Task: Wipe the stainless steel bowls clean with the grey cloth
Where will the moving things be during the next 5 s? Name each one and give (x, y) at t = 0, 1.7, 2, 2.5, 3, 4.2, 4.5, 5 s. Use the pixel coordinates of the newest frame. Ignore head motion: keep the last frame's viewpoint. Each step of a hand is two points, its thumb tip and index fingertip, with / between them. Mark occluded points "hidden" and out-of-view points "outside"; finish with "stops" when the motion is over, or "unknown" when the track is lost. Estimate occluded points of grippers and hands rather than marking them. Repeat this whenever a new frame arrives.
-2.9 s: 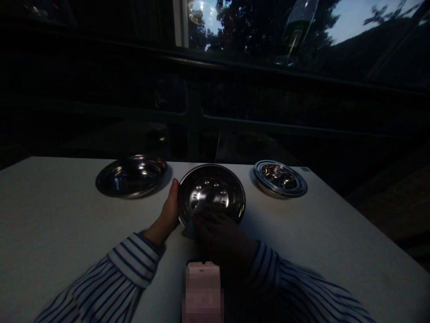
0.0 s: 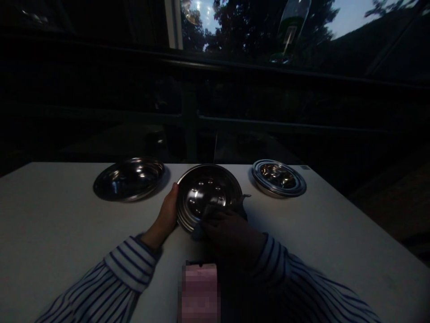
right hand: (204, 241)/(197, 227) (205, 244)/(194, 230) (205, 246)/(195, 231) (206, 246)/(197, 234) (204, 245)/(192, 229) (210, 247)/(201, 236) (203, 239)/(194, 229) (204, 241)/(194, 223)

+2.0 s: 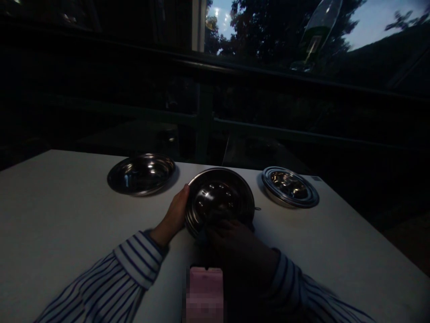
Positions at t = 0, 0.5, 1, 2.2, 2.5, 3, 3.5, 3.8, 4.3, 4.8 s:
grey cloth: (217, 219) (220, 219) (216, 223) (223, 221) (212, 222) (213, 218) (224, 217) (202, 219) (214, 218) (225, 216)
right hand: (210, 249)/(200, 233) (211, 249)/(202, 236) (208, 248)/(198, 230) (215, 251)/(206, 238) (208, 242)/(199, 230) (209, 244)/(200, 225) (214, 243)/(204, 231) (204, 245)/(194, 221) (211, 246)/(204, 234) (215, 245)/(210, 239)

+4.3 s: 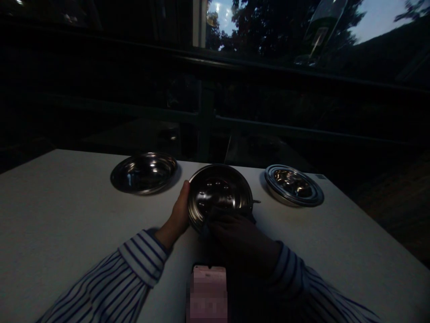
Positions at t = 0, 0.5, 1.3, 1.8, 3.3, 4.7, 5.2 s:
grey cloth: (216, 216) (228, 215) (220, 216) (214, 217) (207, 218) (210, 218) (220, 219)

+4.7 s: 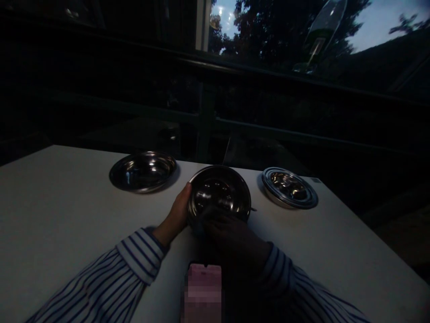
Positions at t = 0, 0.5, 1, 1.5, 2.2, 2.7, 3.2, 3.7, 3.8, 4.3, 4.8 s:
grey cloth: (208, 218) (217, 219) (230, 216) (217, 216) (217, 218) (229, 217) (226, 217) (206, 212) (207, 209) (228, 213) (220, 214)
right hand: (207, 244)/(199, 226) (211, 245)/(204, 233) (213, 243)/(205, 231) (207, 244)/(200, 227) (209, 244)/(199, 226) (215, 247)/(205, 231) (216, 246)/(204, 228) (209, 236)/(199, 217) (207, 234)/(198, 213) (214, 243)/(204, 227) (211, 245)/(201, 226)

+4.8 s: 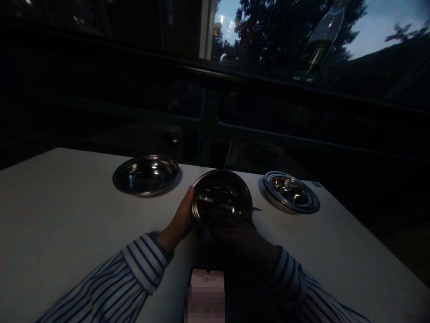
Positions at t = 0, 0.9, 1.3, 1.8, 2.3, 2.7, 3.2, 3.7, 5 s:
grey cloth: (222, 218) (208, 222) (208, 223) (206, 221) (215, 223) (213, 225) (214, 224) (216, 224) (240, 216)
right hand: (214, 250)/(203, 230) (209, 249)/(200, 229) (211, 250)/(200, 228) (208, 251)/(199, 227) (208, 255)/(202, 236) (209, 251)/(200, 231) (211, 253)/(200, 231) (216, 248)/(205, 231) (234, 240)/(225, 234)

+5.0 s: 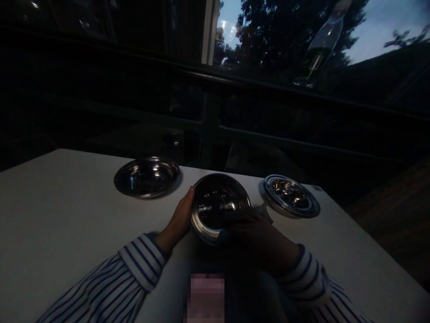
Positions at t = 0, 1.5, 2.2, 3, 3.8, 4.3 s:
deep stainless steel bowl: (220, 210) (225, 218) (225, 218) (224, 217) (222, 220) (220, 230)
grey cloth: (240, 219) (225, 201) (233, 197) (216, 204) (215, 205) (210, 221)
left hand: (193, 187)/(205, 188) (221, 198)/(216, 195) (210, 191)/(208, 191) (200, 196)/(209, 196) (199, 196)/(209, 197) (202, 198)/(211, 202)
right hand: (233, 243)/(225, 237) (240, 205)/(231, 184) (241, 200)/(237, 199) (217, 214)/(214, 213) (218, 211)/(216, 213) (208, 231)/(200, 229)

